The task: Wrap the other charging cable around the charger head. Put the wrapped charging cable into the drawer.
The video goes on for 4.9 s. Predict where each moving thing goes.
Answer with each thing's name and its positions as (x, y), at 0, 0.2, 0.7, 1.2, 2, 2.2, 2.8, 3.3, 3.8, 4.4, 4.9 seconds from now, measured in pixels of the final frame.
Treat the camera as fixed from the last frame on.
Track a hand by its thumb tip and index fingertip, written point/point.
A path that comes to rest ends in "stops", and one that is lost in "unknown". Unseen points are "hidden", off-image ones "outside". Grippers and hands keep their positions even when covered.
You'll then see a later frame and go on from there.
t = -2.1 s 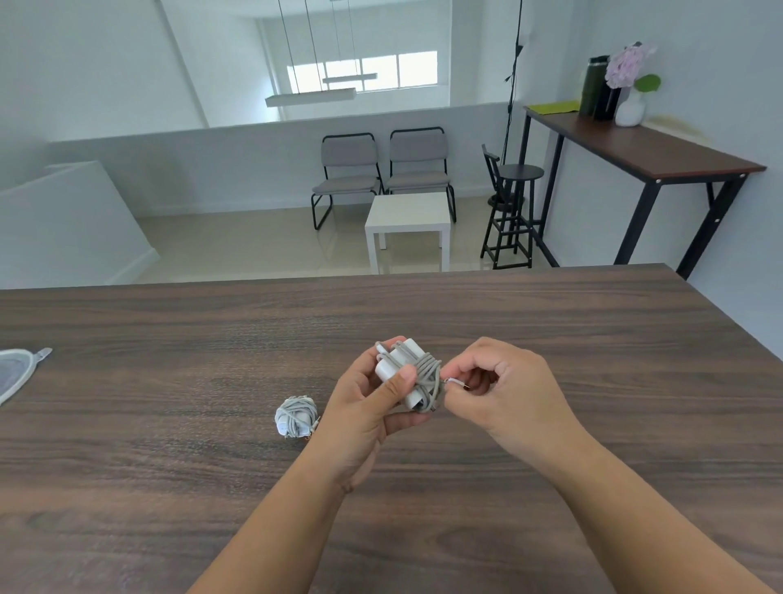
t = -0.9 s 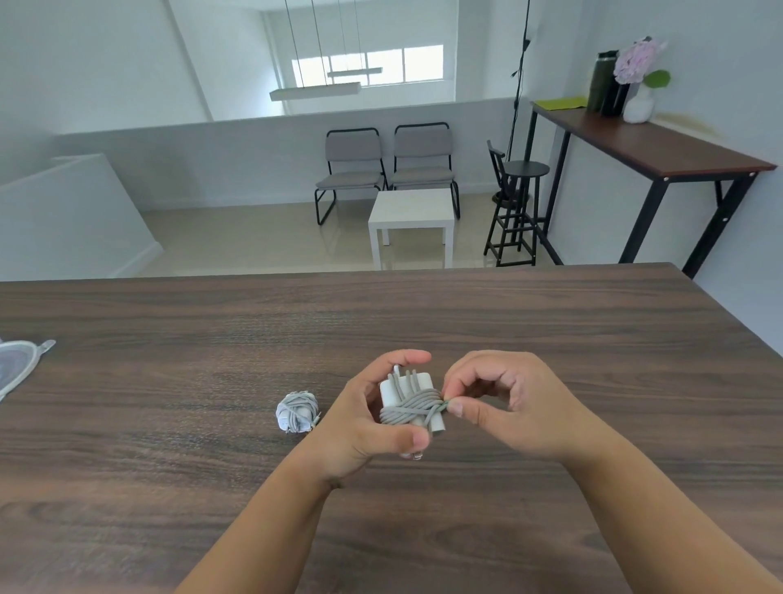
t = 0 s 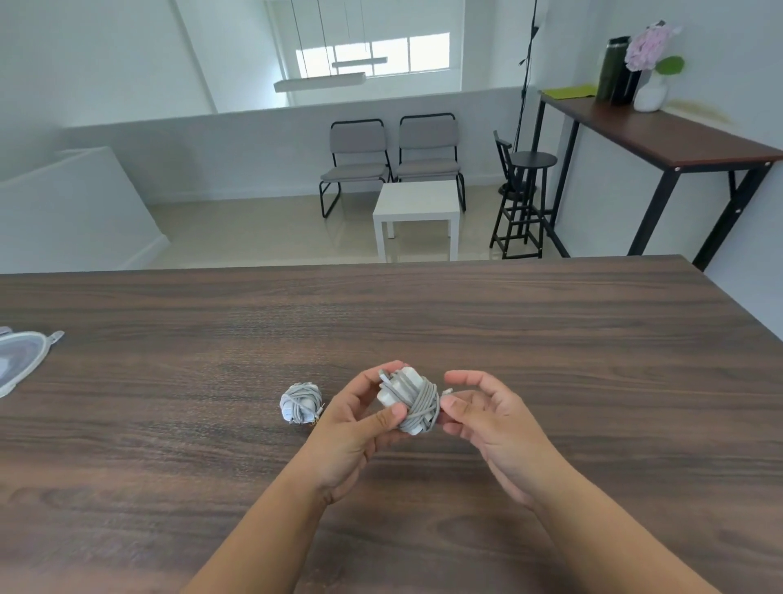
white charger wrapped in grey cable: (410, 399) (392, 415) (364, 449) (318, 498) (275, 497) (217, 500) (77, 487) (64, 486) stops
small round white cable-wrapped charger: (301, 403) (301, 403) (301, 403) (301, 403) (301, 403) (297, 404) (149, 489) (124, 490) stops
left hand: (404, 410)/(405, 371) (383, 420)/(384, 385) (346, 452)/(353, 420) (335, 455)/(336, 425) (302, 523)/(285, 465) (243, 527)/(229, 469) (97, 500)/(86, 455) (38, 516)/(15, 470) outside outside outside/(260, 591)
right hand: (441, 401)/(441, 380) (410, 417)/(409, 394) (362, 457)/(365, 424) (364, 451)/(355, 443) (302, 428)/(311, 375) (282, 433)/(294, 375) (122, 511)/(146, 456) (74, 562)/(122, 482) outside (331, 584)/(336, 583) (333, 573)/(339, 575)

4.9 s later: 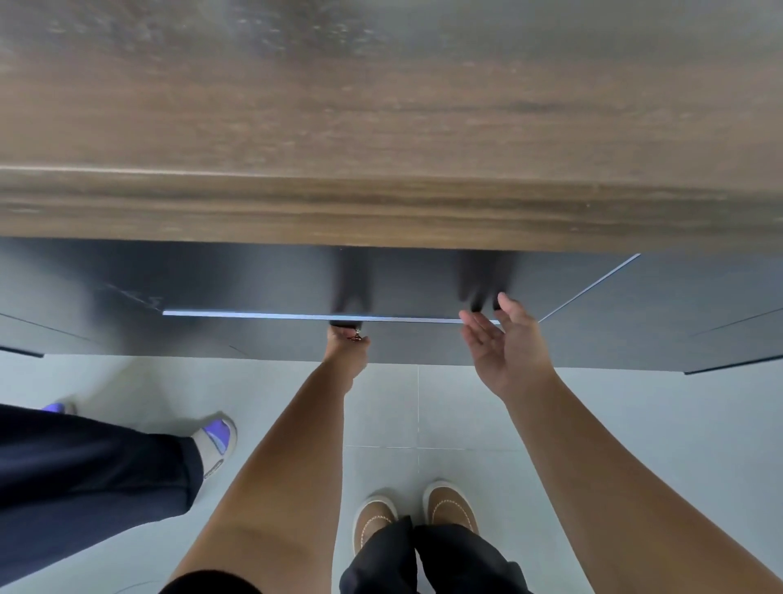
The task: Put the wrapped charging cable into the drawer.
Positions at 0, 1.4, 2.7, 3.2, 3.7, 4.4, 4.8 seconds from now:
white charger wrapped in grey cable: outside outside hidden outside (391, 446) (422, 429) (440, 435)
small round white cable-wrapped charger: outside outside hidden hidden (584, 474) (496, 436) (499, 433)
white drawer with dark front and knob: (355, 336) (358, 410) stops

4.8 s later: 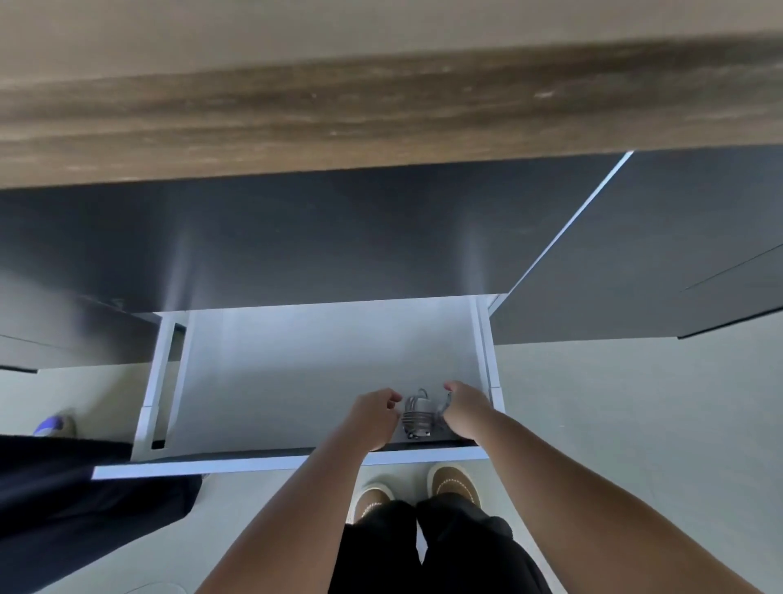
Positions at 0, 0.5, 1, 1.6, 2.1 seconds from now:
small round white cable-wrapped charger: (447, 403) (405, 344) (405, 344) hidden hidden
white drawer with dark front and knob: (321, 386) (313, 387) (307, 352) (316, 312) (322, 317)
left hand: (394, 410)/(399, 398) (313, 487)/(330, 478) (322, 422)/(325, 424) (325, 336)/(332, 330) (277, 281)/(305, 304)
right hand: (452, 409)/(445, 382) (513, 474)/(509, 465) (498, 397)/(492, 392) (464, 341)/(479, 315) (475, 327)/(475, 300)

